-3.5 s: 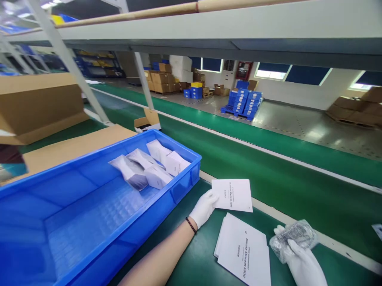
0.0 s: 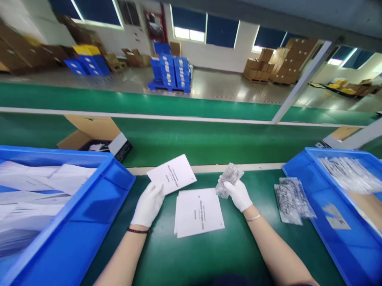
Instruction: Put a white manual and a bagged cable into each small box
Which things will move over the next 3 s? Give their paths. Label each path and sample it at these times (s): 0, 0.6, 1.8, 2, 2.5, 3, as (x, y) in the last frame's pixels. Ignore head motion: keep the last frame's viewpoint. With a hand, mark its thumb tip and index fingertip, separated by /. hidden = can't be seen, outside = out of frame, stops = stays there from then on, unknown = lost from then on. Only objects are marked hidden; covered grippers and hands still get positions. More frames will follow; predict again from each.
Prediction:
white manual: (172, 175) (173, 176) (151, 177) (157, 173) (154, 144) (168, 153)
bagged black cable: (229, 179) (232, 179) (141, 151) (144, 153) hidden hidden
left hand: (163, 183)/(165, 177) (166, 183)/(165, 175) (148, 181)/(155, 178) (148, 180)/(151, 175) (142, 180)/(149, 175) (149, 180)/(155, 175)
right hand: (224, 184)/(223, 178) (226, 185)/(224, 177) (144, 147)/(148, 144) (141, 132)/(144, 129) (157, 156)/(152, 148) (180, 228)/(172, 201)

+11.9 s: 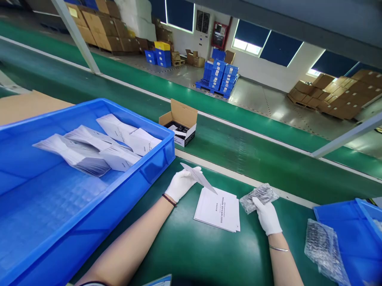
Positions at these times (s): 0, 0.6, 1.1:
white manual: (199, 177) (199, 179) (202, 166)
bagged black cable: (258, 197) (197, 128) (192, 136)
left hand: (191, 174)/(194, 170) (190, 173)/(197, 168) (192, 167)/(195, 162)
right hand: (252, 199)/(252, 193) (202, 133)/(200, 125) (193, 134)/(195, 132)

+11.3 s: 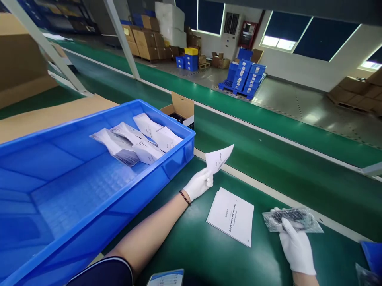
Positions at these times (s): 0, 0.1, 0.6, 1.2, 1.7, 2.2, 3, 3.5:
white manual: (218, 159) (219, 158) (222, 160) (210, 185) (210, 181) (218, 161) (226, 142) (236, 150)
bagged black cable: hidden (292, 219) (292, 220) (278, 202) (206, 122) (208, 136) hidden hidden
left hand: (214, 171)/(213, 171) (214, 171)/(213, 171) (215, 171)/(214, 169) (209, 177)/(209, 177) (207, 173)/(208, 171) (207, 166)/(210, 160) stops

